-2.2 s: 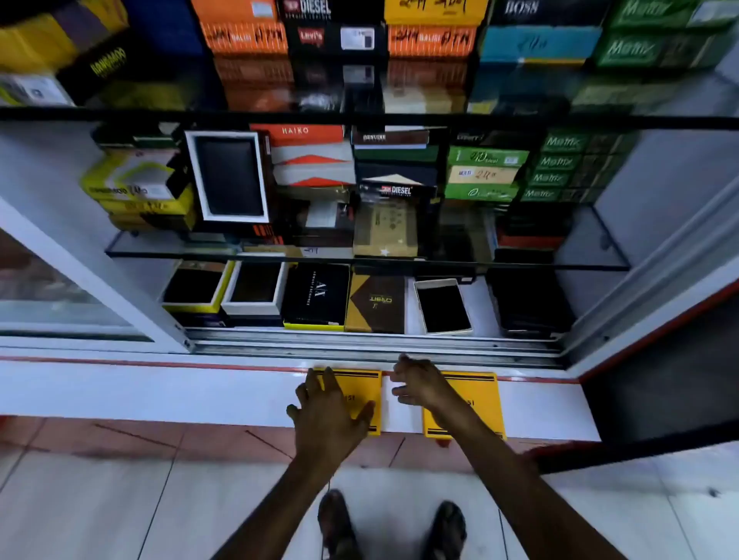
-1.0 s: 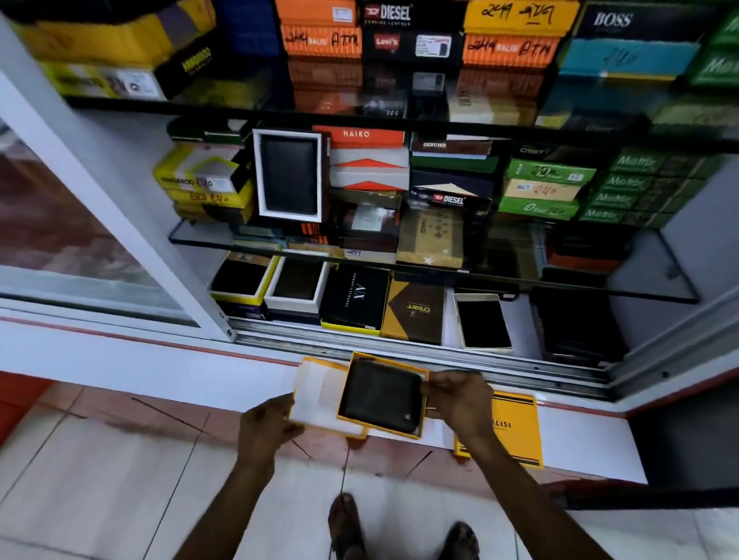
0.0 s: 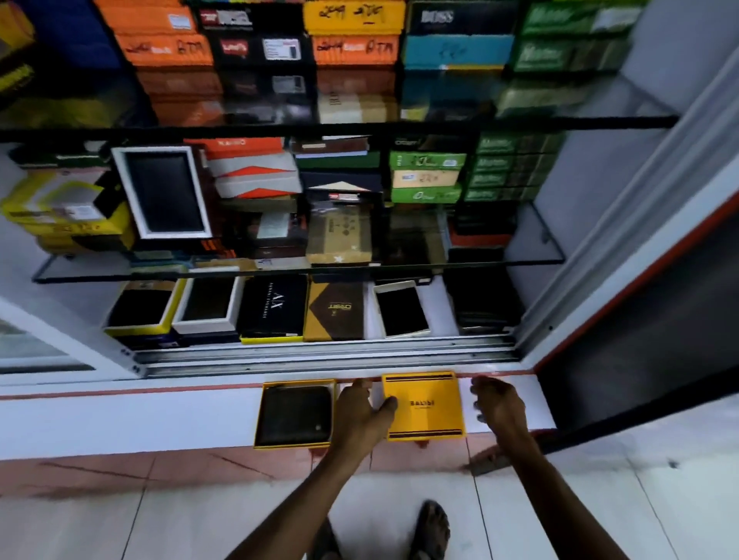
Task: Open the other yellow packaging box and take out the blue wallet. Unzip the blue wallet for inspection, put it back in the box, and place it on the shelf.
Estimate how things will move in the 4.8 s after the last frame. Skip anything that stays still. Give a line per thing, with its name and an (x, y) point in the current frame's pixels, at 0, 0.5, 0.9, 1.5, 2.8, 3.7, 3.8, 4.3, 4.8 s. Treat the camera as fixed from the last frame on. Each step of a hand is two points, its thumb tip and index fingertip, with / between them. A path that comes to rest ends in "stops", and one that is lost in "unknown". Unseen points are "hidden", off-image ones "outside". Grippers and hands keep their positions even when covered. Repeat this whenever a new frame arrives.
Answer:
blue zip wallet: hidden hidden (429, 407) (419, 407) (398, 363) (364, 328) (374, 329) (393, 284) (388, 269)
yellow box tray: (423, 408) (423, 408) (431, 408) (422, 409) (433, 419) stops
yellow box lid: (423, 405) (429, 396) (391, 395) hidden hidden hidden hidden hidden hidden
left hand: (398, 398)/(382, 384) (480, 402)/(393, 385) (392, 387)/(394, 395) (385, 411)/(387, 422) (381, 339)/(393, 353) (361, 296)/(369, 325) (366, 311)/(371, 332) (361, 290)/(376, 302) (357, 278)/(374, 291)
right hand: (480, 381)/(468, 392) (487, 367)/(459, 391) (465, 404)/(461, 401) (457, 405)/(458, 398) (452, 324)/(433, 339) (429, 309)/(424, 309) (449, 289)/(440, 281) (430, 311)/(426, 297) (428, 315)/(418, 306)

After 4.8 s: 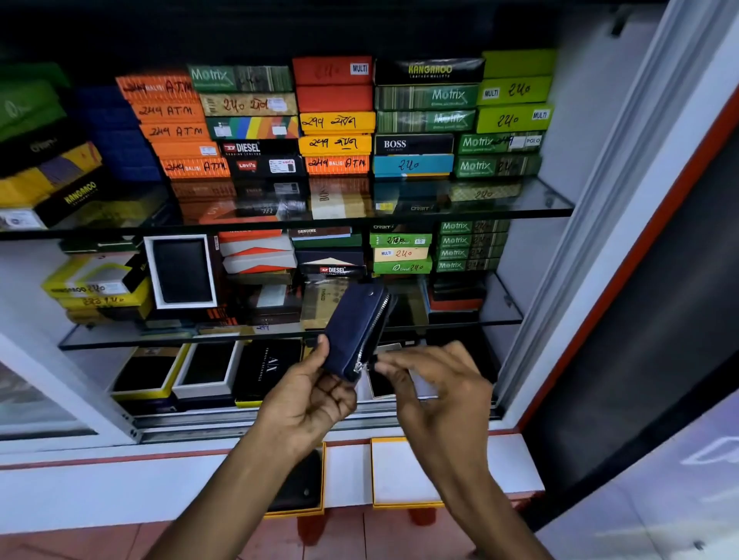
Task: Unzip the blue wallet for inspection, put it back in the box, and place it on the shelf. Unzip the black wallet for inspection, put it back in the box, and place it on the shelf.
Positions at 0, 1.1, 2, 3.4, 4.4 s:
black zip wallet: (300, 485) (300, 485) (300, 485) (300, 485) (277, 477)
blue zip wallet: (357, 329) (365, 369) (411, 461) (392, 270) (391, 266)
yellow box tray: (300, 487) (300, 487) (300, 487) (300, 487) (278, 477)
yellow box tray: (401, 473) (401, 473) (401, 473) (391, 269) (391, 265)
left hand: (334, 338)/(350, 349) (342, 370)/(344, 357) (396, 460)/(388, 451) (374, 280)/(366, 259) (266, 511)/(245, 481)
right hand: (387, 366)/(377, 357) (415, 390)/(408, 370) (445, 481)/(439, 468) (423, 280)/(425, 262) (302, 467)/(314, 464)

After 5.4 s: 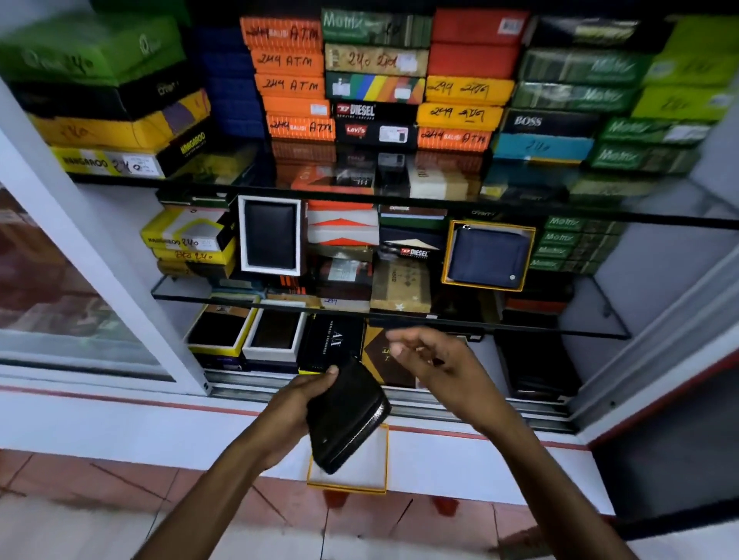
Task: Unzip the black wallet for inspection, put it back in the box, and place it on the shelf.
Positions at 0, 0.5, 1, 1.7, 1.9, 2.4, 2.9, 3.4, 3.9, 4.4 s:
black zip wallet: (345, 416) (376, 439) (379, 448) (372, 443) (371, 440) (383, 438) (408, 362) (432, 340) (432, 359) (486, 453)
left hand: (341, 372)/(356, 389) (376, 361)/(370, 376) (376, 362)/(376, 377) (370, 356)/(373, 389) (376, 356)/(377, 382) (368, 351)/(368, 380) (359, 337)/(378, 351) (396, 338)/(397, 333) (368, 347)/(377, 343) (416, 380)/(438, 377)
right hand: (396, 347)/(385, 339) (402, 347)/(393, 354) (400, 348)/(392, 351) (410, 373)/(400, 351) (402, 386)/(396, 357) (418, 365)/(418, 362) (416, 387)/(421, 387) (412, 394)/(417, 398) (498, 334)/(495, 335) (411, 331)/(406, 326)

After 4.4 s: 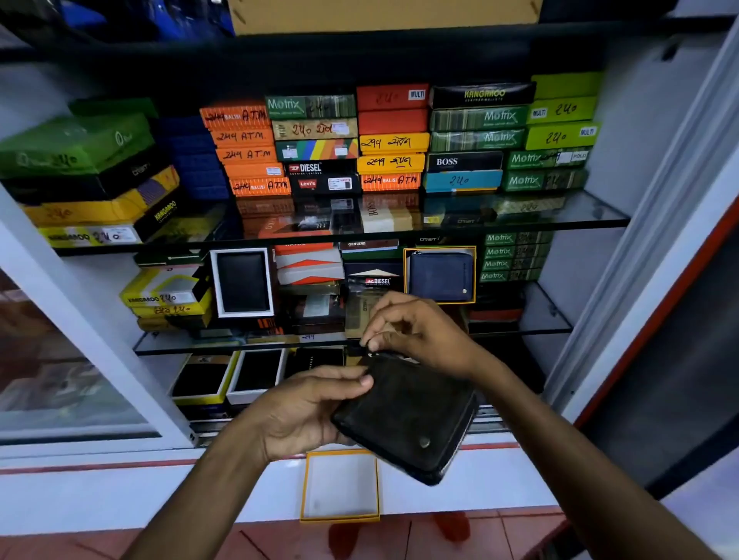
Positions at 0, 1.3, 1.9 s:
black zip wallet: (406, 416) (338, 439) (339, 482)
left hand: (371, 384)/(393, 382) (308, 452)/(301, 419) (317, 475)/(305, 469)
right hand: (368, 346)/(364, 342) (374, 439)/(372, 415) (366, 473)/(368, 471)

